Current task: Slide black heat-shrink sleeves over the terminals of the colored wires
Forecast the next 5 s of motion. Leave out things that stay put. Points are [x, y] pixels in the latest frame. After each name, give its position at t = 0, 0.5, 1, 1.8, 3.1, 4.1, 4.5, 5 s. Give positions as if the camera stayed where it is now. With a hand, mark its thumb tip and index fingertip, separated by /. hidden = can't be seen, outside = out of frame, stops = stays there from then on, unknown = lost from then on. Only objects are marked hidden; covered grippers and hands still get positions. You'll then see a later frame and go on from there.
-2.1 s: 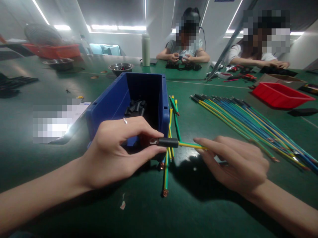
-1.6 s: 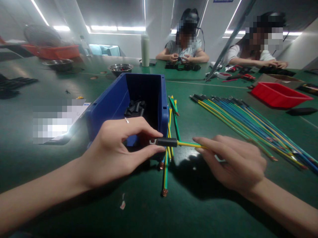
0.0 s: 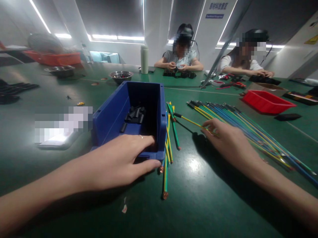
yellow-green wire with ring terminal: [200, 126] [201, 126] [205, 133] [205, 124] [206, 117] hidden hidden hidden
black heat-shrink sleeve: [177, 115] [180, 113] [181, 116] [179, 107] [188, 103] hidden hidden hidden
bunch of sleeved colored wires: [241, 128] [241, 128] [241, 128] [241, 128] [245, 123] [240, 122] [255, 124] [271, 128]
left hand: [162, 161]/[153, 162] [159, 159]/[153, 160] [162, 159]/[153, 162] [165, 159]/[155, 161] [167, 157]/[155, 160] [167, 155]/[156, 156] stops
right hand: [203, 127]/[203, 127] [204, 129]/[204, 133] [210, 138]/[213, 144] [206, 134]/[208, 133] [207, 124]/[203, 112] [204, 109]/[209, 105] [217, 115]/[223, 108] [236, 116]/[239, 111]

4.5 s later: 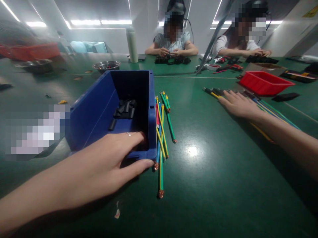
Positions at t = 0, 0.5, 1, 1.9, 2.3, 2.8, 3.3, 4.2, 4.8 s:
bunch of sleeved colored wires: [258, 108] [275, 110] [278, 112] [289, 121] stops
yellow-green wire with ring terminal: [170, 124] [170, 124] [170, 124] [182, 125] [187, 122] [198, 127] [214, 110] [200, 139] [197, 142]
black heat-shrink sleeve: hidden hidden hidden hidden hidden hidden [144, 153] [153, 150] [151, 145]
left hand: [153, 162]/[144, 156] [154, 160]/[144, 157] [148, 150]/[145, 153] [148, 148]/[142, 145] [151, 149]/[143, 148] [149, 151]/[144, 147] [148, 158]/[146, 151] [160, 157]/[161, 149] [156, 149]/[155, 144]
right hand: [215, 101]/[221, 93] [235, 100]/[239, 94] unknown

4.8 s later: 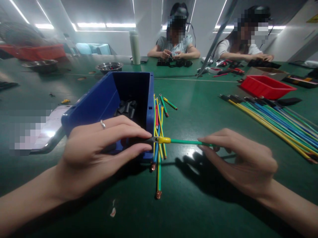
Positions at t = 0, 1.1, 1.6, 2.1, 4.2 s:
yellow-green wire with ring terminal: [194, 142] [189, 144] [190, 145] [188, 147] [194, 137]

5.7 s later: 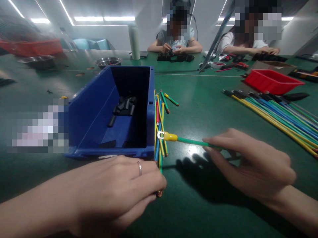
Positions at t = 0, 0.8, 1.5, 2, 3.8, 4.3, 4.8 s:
yellow-green wire with ring terminal: [199, 143] [199, 143] [199, 144] [198, 144] [199, 146] [198, 146] [195, 152]
left hand: [150, 188]/[155, 199] [152, 189]/[158, 195] [129, 130]/[134, 130] [147, 157]/[136, 147] unknown
right hand: [207, 143]/[204, 147] [206, 144]/[202, 149] [207, 144]/[201, 149] [206, 144]/[200, 148] [208, 144]/[203, 146] [208, 144]/[201, 149] [205, 149]/[198, 153]

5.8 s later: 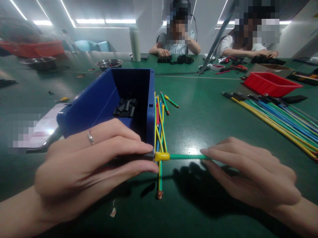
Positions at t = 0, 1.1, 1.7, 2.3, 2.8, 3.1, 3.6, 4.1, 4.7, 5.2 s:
black heat-shrink sleeve: [146, 156] [146, 163] [149, 159] [152, 160] [156, 155] [159, 155] [162, 160] stops
left hand: [151, 167]/[154, 152] [154, 178]/[155, 159] [147, 159]/[157, 155] [154, 165]/[162, 153] [147, 154]/[148, 151] [150, 157]/[153, 153] [151, 161]/[156, 156] [151, 163]/[157, 157] [153, 165]/[158, 159] [155, 166]/[158, 158]
right hand: [206, 153]/[198, 157] [205, 154]/[200, 154] [206, 153]/[200, 156] [205, 154]/[199, 156] [209, 150]/[203, 153] [208, 149]/[201, 154] [207, 154]/[201, 157] stops

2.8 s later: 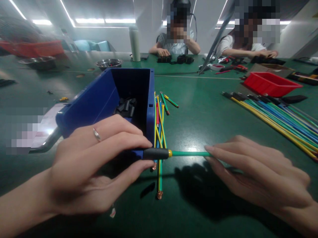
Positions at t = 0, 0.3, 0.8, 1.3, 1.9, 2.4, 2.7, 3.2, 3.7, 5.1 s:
black heat-shrink sleeve: [156, 154] [158, 154] [161, 159] [161, 159] [162, 160] [163, 160] [163, 160] [164, 156] [164, 157] [163, 159]
left hand: [146, 153]/[147, 150] [148, 156]/[152, 152] [150, 160]/[156, 155] [150, 162]/[156, 156] [152, 165]/[157, 158] [154, 166]/[157, 157] [153, 165]/[156, 156] [152, 159]/[153, 155] [152, 161]/[159, 152] [140, 153]/[150, 160]
right hand: [210, 149]/[203, 152] [209, 148]/[201, 153] [207, 153]/[201, 156] [206, 153]/[200, 155] [204, 155]/[199, 156] [205, 154]/[199, 156] [203, 154]/[197, 156] [207, 152]/[202, 153] [207, 151]/[201, 154] [212, 153]/[204, 160]

